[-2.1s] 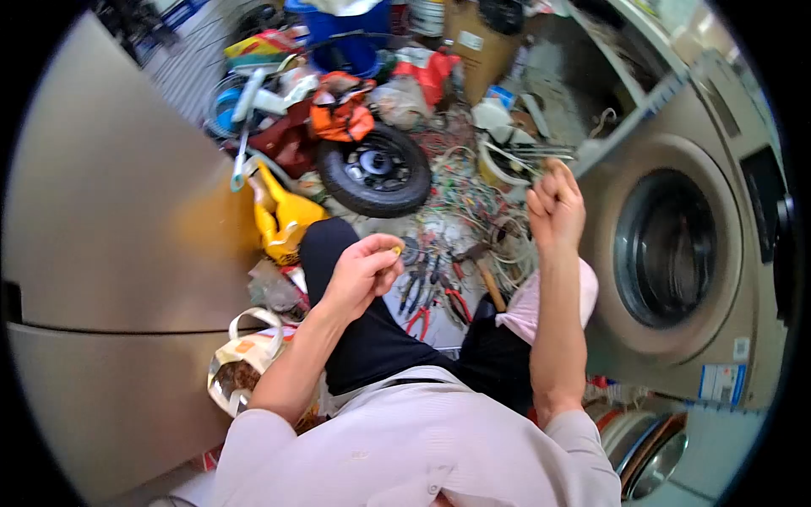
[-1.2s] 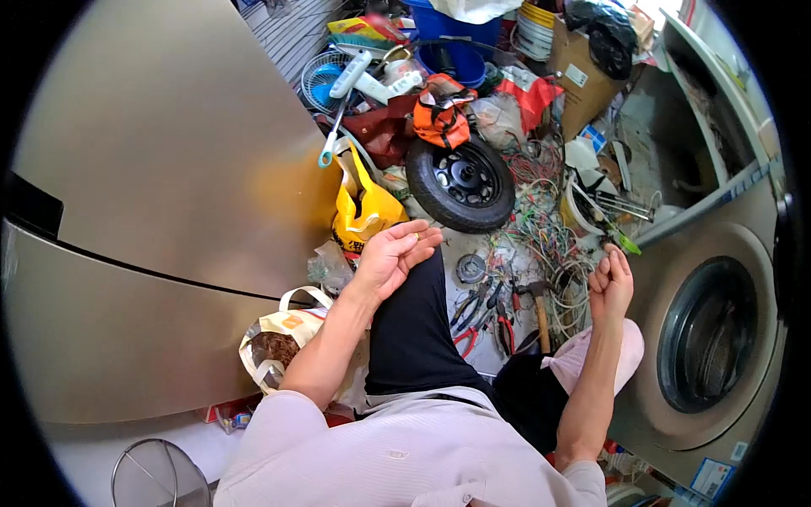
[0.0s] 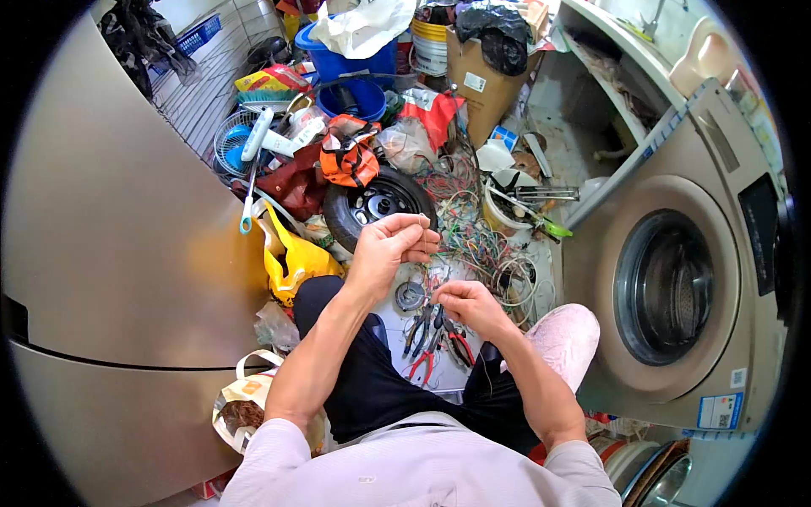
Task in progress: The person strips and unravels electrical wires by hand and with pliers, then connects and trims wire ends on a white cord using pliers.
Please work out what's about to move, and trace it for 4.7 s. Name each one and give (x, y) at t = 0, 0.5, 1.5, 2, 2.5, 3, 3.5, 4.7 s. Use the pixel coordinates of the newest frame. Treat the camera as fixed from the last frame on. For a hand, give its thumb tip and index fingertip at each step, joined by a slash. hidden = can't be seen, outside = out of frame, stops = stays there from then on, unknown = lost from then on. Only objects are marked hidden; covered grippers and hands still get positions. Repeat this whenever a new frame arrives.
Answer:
thin bare copper wire: (431, 273) (452, 226) (498, 239) (495, 238) (498, 242) (502, 235) (521, 240) (492, 242)
left hand: (418, 225)/(426, 221) (441, 227)/(440, 224) (489, 244)/(489, 241) (486, 241)/(485, 247) (490, 253)/(493, 261) (486, 251)/(489, 260) (495, 265)/(498, 274) (466, 264)/(476, 272)
right hand: (440, 298)/(433, 302) (467, 237)/(459, 236) (505, 243)/(506, 237) (500, 243)/(495, 233) (505, 228)/(501, 235) (516, 212)/(505, 217) (556, 202)/(545, 201) (512, 222)/(507, 214)

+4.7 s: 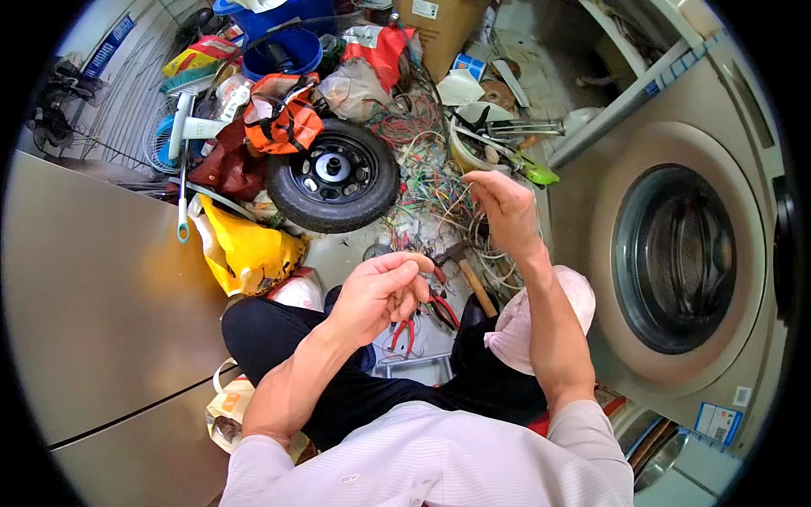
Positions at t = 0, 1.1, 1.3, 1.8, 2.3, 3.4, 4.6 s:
thin bare copper wire: (450, 222) (420, 245) (426, 246) (424, 251) (414, 257) (407, 226) (432, 247)
left hand: (414, 262)/(429, 269) (398, 264)/(408, 261) (419, 275)/(435, 270) (415, 270)/(433, 260) (411, 270)/(426, 263) (408, 239)/(421, 222) (426, 259)/(441, 254)
right hand: (478, 187)/(471, 177) (451, 228)/(438, 225) (441, 215)/(432, 210) (443, 223)/(439, 220) (432, 244)/(426, 238) (421, 244)/(411, 238) (436, 262)/(430, 240)

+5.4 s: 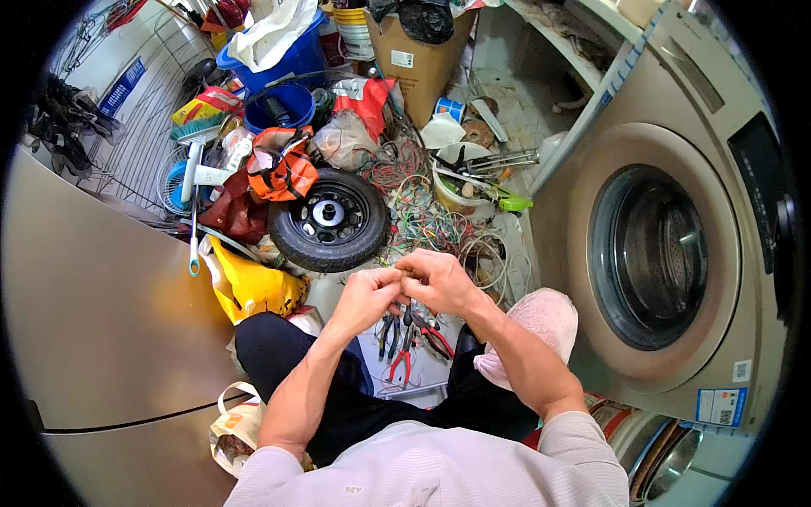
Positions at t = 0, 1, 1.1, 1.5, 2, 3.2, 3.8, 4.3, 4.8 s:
thin bare copper wire: (404, 275) (395, 295) (394, 294) (396, 295) (396, 252) (399, 261) (397, 256) (399, 261) (407, 255)
left hand: (399, 283)/(412, 286) (388, 301)/(399, 301) (386, 297)/(398, 296) (389, 293)/(394, 291) (379, 248)/(383, 247) (392, 263)/(404, 256) (392, 260)/(396, 252) (388, 268)/(397, 264) (397, 259)/(402, 255)
right hand: (408, 279)/(403, 269) (394, 285)/(386, 289) (394, 286)/(385, 288) (399, 289)/(386, 287) (417, 252)/(415, 248) (412, 256)/(409, 260) (410, 255)/(410, 258) (410, 261)/(407, 265) (417, 256)/(420, 251)

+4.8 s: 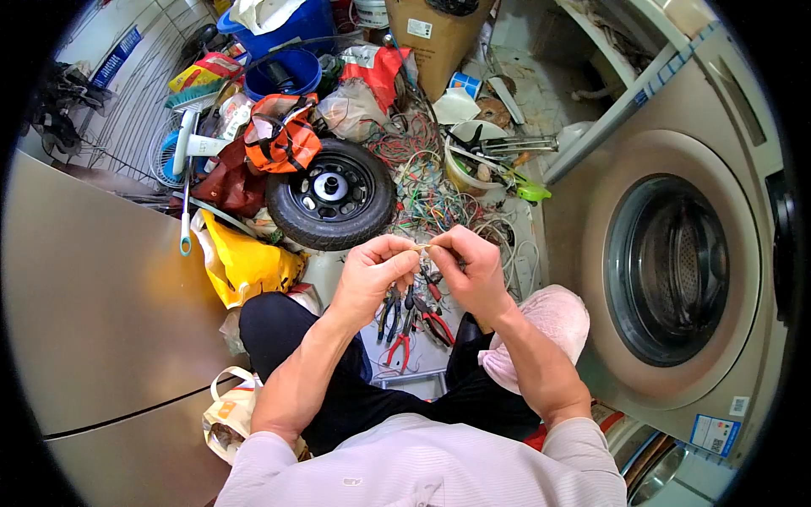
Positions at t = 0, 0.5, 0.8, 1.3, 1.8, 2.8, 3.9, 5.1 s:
right hand: (435, 251)/(438, 245) (430, 246)/(422, 252) (427, 261)/(426, 248) (428, 263)/(425, 243) (432, 260)/(433, 246) (432, 254)/(433, 250) (431, 260)/(431, 250) (435, 248)/(426, 264)

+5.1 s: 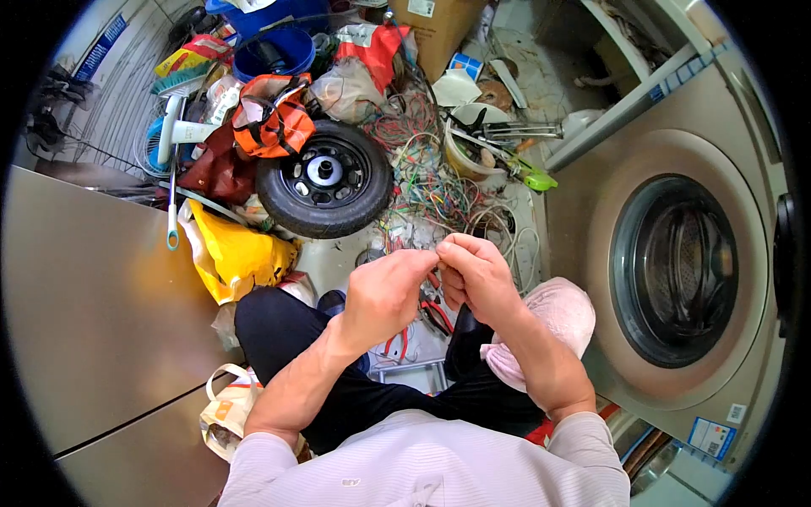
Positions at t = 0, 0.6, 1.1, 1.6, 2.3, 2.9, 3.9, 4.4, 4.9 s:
thin bare copper wire: (438, 256) (437, 264) (430, 264) (434, 259) (435, 261) (434, 267) (425, 264) (422, 263) (429, 260)
left hand: (420, 268)/(435, 254) (425, 262)/(441, 273) (417, 273)/(423, 259) (425, 269)/(426, 270) (429, 271)/(425, 274) (429, 278)/(427, 291) (422, 275)/(426, 269) (421, 272)/(422, 265) (419, 265)/(427, 257)
right hand: (445, 246)/(435, 263) (449, 265)/(451, 256) (440, 255)/(442, 264) (446, 259)/(449, 257) (443, 250)/(443, 260) (442, 257)/(444, 264) (443, 252)/(430, 256) (442, 260)/(433, 258) (440, 270)/(443, 251)

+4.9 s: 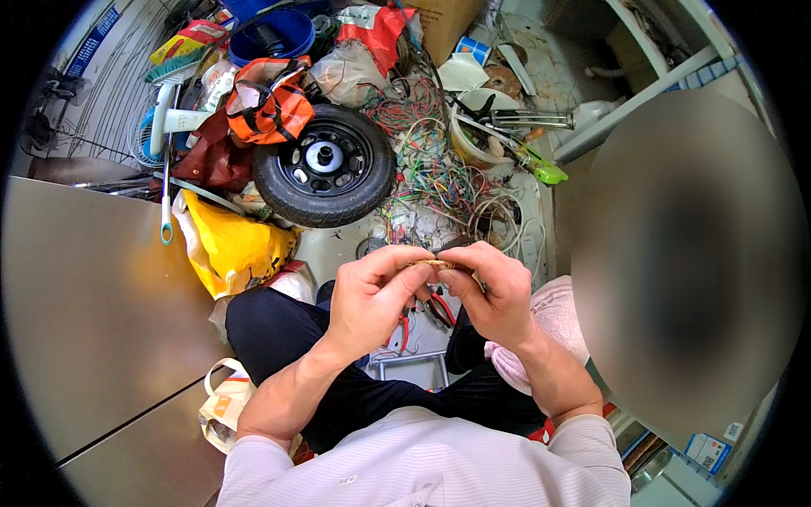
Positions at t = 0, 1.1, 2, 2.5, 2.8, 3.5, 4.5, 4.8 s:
thin bare copper wire: (433, 264) (430, 258) (432, 262) (438, 256) (442, 257) (451, 253) (719, 377) hidden
left hand: (422, 269)/(431, 260) (420, 264)/(439, 255) (421, 256)/(426, 261) (419, 250)/(429, 251) (428, 255)/(433, 254) (445, 248)/(444, 257) (449, 288)/(447, 292) (442, 289)/(437, 296)
right hand: (445, 275)/(449, 255) (449, 268)/(451, 255) (450, 271)/(450, 263) (450, 260)/(440, 257) (454, 263)/(446, 253) (465, 255)/(460, 265) (714, 386)/(722, 388) unknown

